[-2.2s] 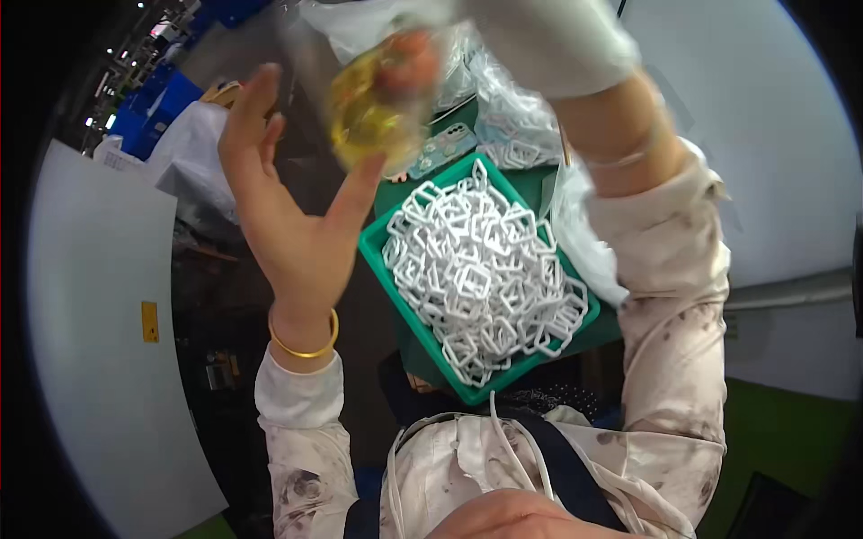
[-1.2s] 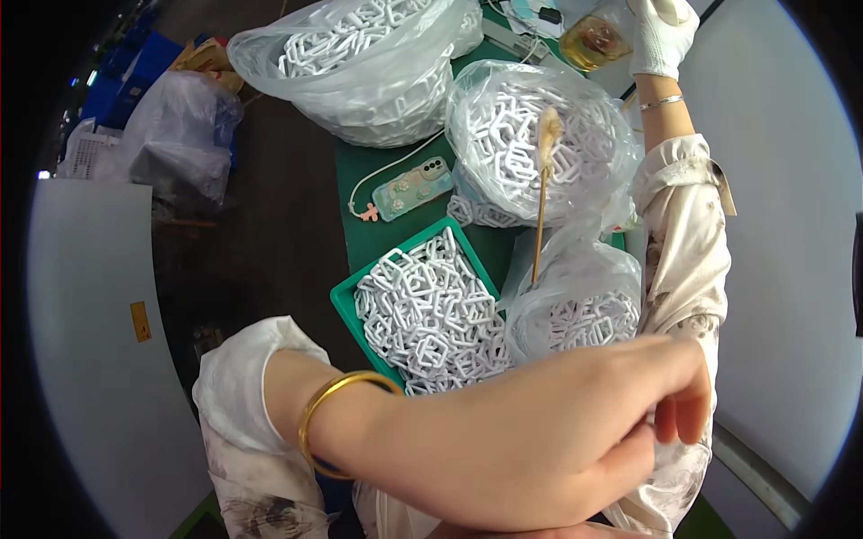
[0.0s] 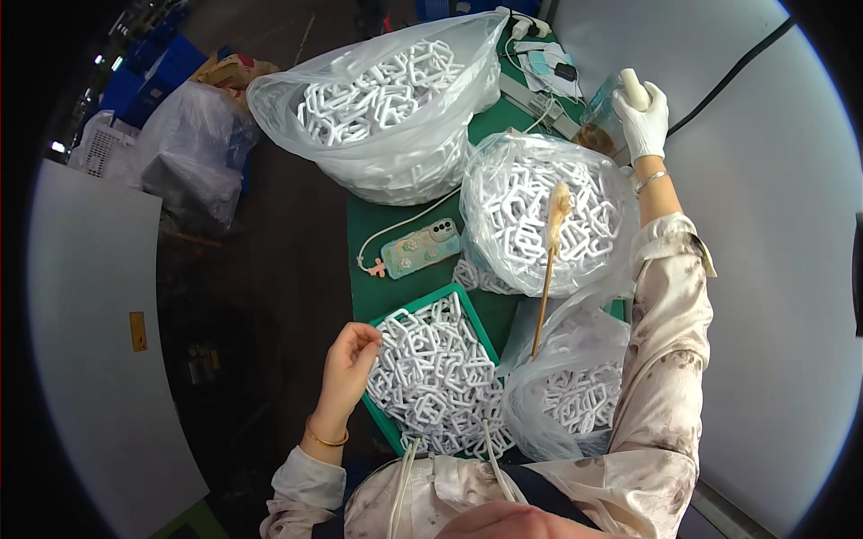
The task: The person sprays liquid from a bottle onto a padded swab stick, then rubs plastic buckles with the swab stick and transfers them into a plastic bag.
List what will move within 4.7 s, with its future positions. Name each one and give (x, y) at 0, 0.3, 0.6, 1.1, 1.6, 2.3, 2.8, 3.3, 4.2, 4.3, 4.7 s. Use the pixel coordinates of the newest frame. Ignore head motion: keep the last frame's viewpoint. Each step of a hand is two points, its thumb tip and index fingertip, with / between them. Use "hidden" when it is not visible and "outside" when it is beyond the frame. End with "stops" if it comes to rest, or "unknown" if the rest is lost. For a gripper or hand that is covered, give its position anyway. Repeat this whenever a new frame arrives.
clear drink bottle with cream lid: (608, 116) (610, 111) (620, 110) (619, 118) (612, 137) (612, 137) (612, 137) hidden hidden hidden hidden
green basket of white buckles: (434, 373) (434, 373) (434, 373) (434, 373) (434, 373) (441, 383) (458, 381) (451, 389) stops
padded swab stick: (550, 259) (550, 259) (550, 259) (550, 259) (550, 259) (548, 201) (577, 147) (647, 331) (550, 377) (544, 358) (560, 363)
left hand: (377, 345)/(379, 338) (400, 323)/(400, 307) (618, 200)/(626, 164) (608, 212)/(607, 197) (488, 262)/(501, 249) (398, 383)/(386, 366) (410, 415)/(375, 389) (381, 402)/(363, 379) (461, 389)/(467, 381) (466, 391)/(471, 385) (493, 397)/(497, 389)
right hand: (615, 91)/(646, 85) (609, 90)/(637, 78) (604, 104)/(636, 91) (601, 111)/(637, 92) (596, 80)/(624, 66) (519, 242)/(557, 221) (573, 202)/(574, 188) (583, 456)/(571, 445) (536, 446)/(532, 440) (543, 438)/(539, 430) (546, 441)/(539, 437)

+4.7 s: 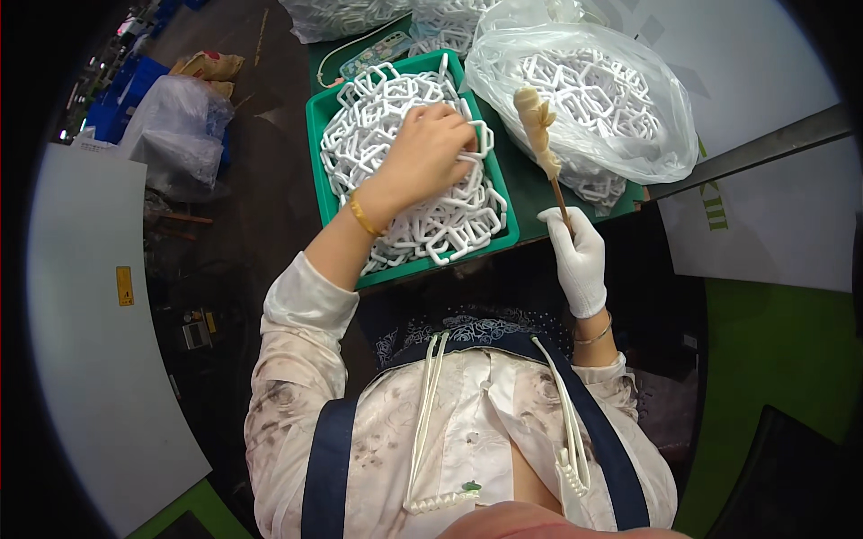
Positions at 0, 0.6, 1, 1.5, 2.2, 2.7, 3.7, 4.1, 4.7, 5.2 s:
padded swab stick: (547, 159) (534, 171) (534, 164) (474, 162) (469, 116) (487, 132) (506, 124) (509, 137) (496, 135) (464, 139)
bunch of white plastic buckles: hidden (424, 187) (411, 183) (404, 181) (387, 169) (419, 169) (402, 142) (456, 176) (390, 143) (429, 192)
left hand: (465, 162)/(466, 147) (416, 190)/(432, 169) (405, 185)/(411, 170) (406, 182)/(409, 158) (390, 178)/(389, 153) (413, 174)/(418, 148) (396, 153)/(404, 139) (452, 180)/(454, 167) (390, 150)/(398, 127) (425, 193)/(434, 170)
right hand: (552, 219)/(542, 221) (542, 230)/(534, 234) (538, 227)/(523, 218) (491, 229)/(497, 213) (504, 177)/(496, 172) (519, 198)/(511, 184) (534, 196)/(528, 183) (537, 206)/(529, 194) (519, 200)/(510, 200) (507, 198)/(500, 170)

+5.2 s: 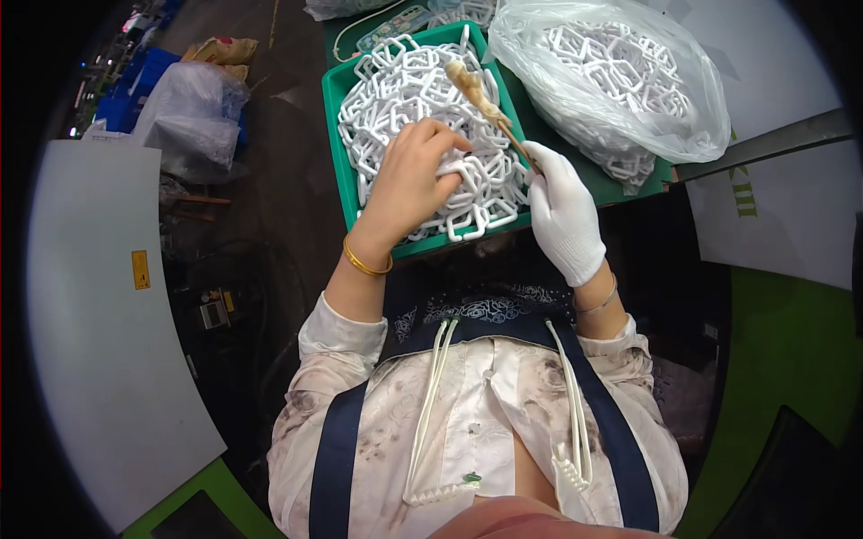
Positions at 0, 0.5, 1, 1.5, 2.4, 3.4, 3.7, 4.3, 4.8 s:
padded swab stick: (492, 113) (470, 89) stops
teal spray bottle: hidden hidden hidden outside outside hidden hidden outside (124, 47)
left hand: (452, 170)/(461, 146) (394, 119)/(389, 99) (421, 56)/(417, 45) (312, 155)/(312, 146) (330, 166)/(328, 157) unknown
right hand: (540, 176)/(532, 146) (522, 128)/(515, 116) outside outside outside unknown

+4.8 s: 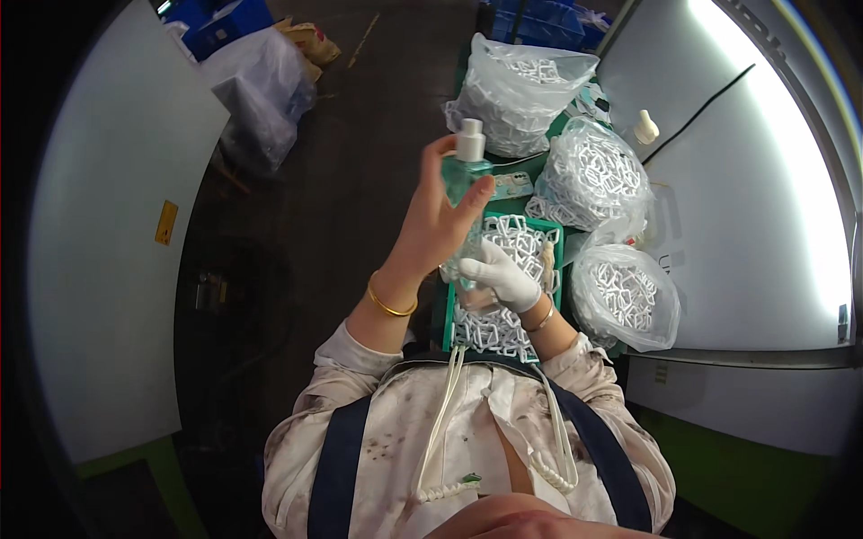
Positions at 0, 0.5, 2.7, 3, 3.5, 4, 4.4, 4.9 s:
teal spray bottle: (468, 209) (429, 230) (183, 246) (259, 292) (268, 285) (437, 282) (566, 243) (640, 243)
silver-rimmed bottle cap: hidden (472, 324) (439, 303) (442, 309) (496, 289) (552, 266) (596, 248) hidden
left hand: (492, 180)/(465, 144) (448, 216)/(446, 132) (207, 225)/(206, 114) (281, 327)/(247, 215) (313, 334)/(282, 232) (441, 297)/(453, 210) (555, 267)/(587, 184) (626, 256)/(650, 191)
right hand: (454, 264)/(445, 245) (451, 274)/(451, 310) (427, 244)/(390, 265) (429, 251)/(392, 272) (434, 246)/(407, 257) (489, 234)/(482, 241) (614, 216)/(596, 228) (640, 217)/(640, 212)

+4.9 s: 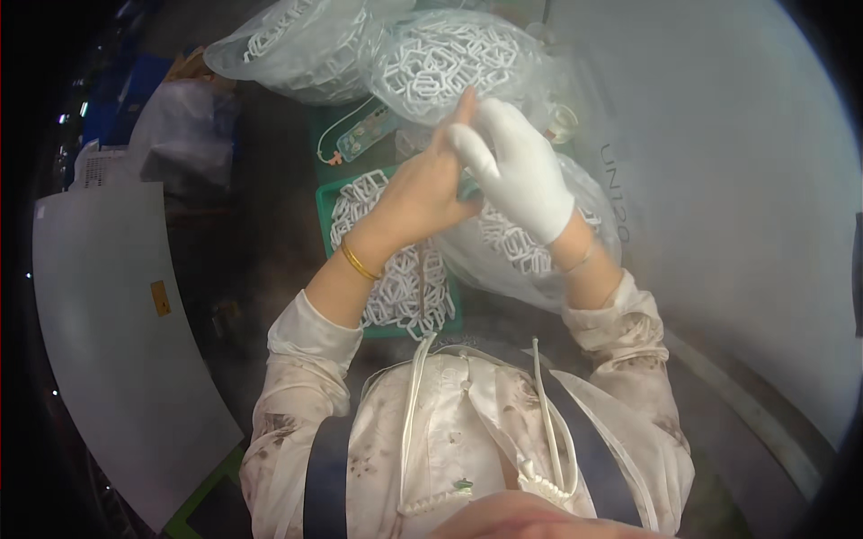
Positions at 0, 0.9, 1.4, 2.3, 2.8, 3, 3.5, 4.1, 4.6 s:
padded swab stick: (423, 276) (423, 276) (423, 276) (423, 276) (423, 276) (424, 244) (459, 280) (394, 300) (398, 268)
teal spray bottle: (468, 182) outside outside hidden hidden hidden hidden hidden hidden
bunch of white plastic buckles: hidden hidden hidden hidden hidden hidden hidden (363, 269) (415, 294)
left hand: (479, 194)/(470, 84) (304, 236)/(282, 214) (318, 251)/(301, 232) (330, 237)/(318, 212) (342, 280)/(342, 271) (364, 293)/(365, 286) (410, 275)/(392, 254) (368, 270)/(358, 249) (416, 304)/(414, 275)
right hand: (461, 137)/(471, 122) outside outside outside (426, 268)/(454, 264) (429, 262)/(451, 260) (480, 309)/(476, 305) (437, 315)/(439, 303) (426, 294)/(432, 287)

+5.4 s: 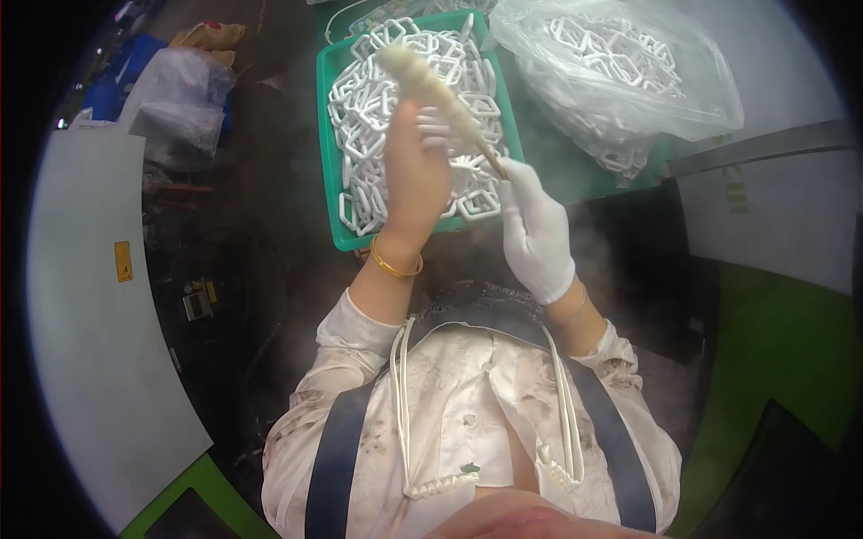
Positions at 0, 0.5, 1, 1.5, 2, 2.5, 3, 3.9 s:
padded swab stick: (445, 108) (536, 77) (474, 75) (508, 79) (567, 72) (506, 120) (695, 167) (682, 190)
bunch of white plastic buckles: (437, 129) (500, 147) (494, 160) (479, 160) (479, 153) (454, 150) hidden hidden
left hand: (439, 134)/(443, 99) (496, 141)/(496, 107) (487, 153)/(488, 121) (478, 139)/(509, 126) (489, 137)/(507, 121) (460, 138)/(471, 110) outside (627, 89)/(648, 70)
right hand: (509, 184)/(506, 161) (502, 170)/(516, 141) (502, 177)/(503, 149) (514, 169)/(509, 159) (517, 163)/(540, 141) (552, 180)/(542, 183) (659, 221)/(637, 209) (654, 241)/(633, 233)

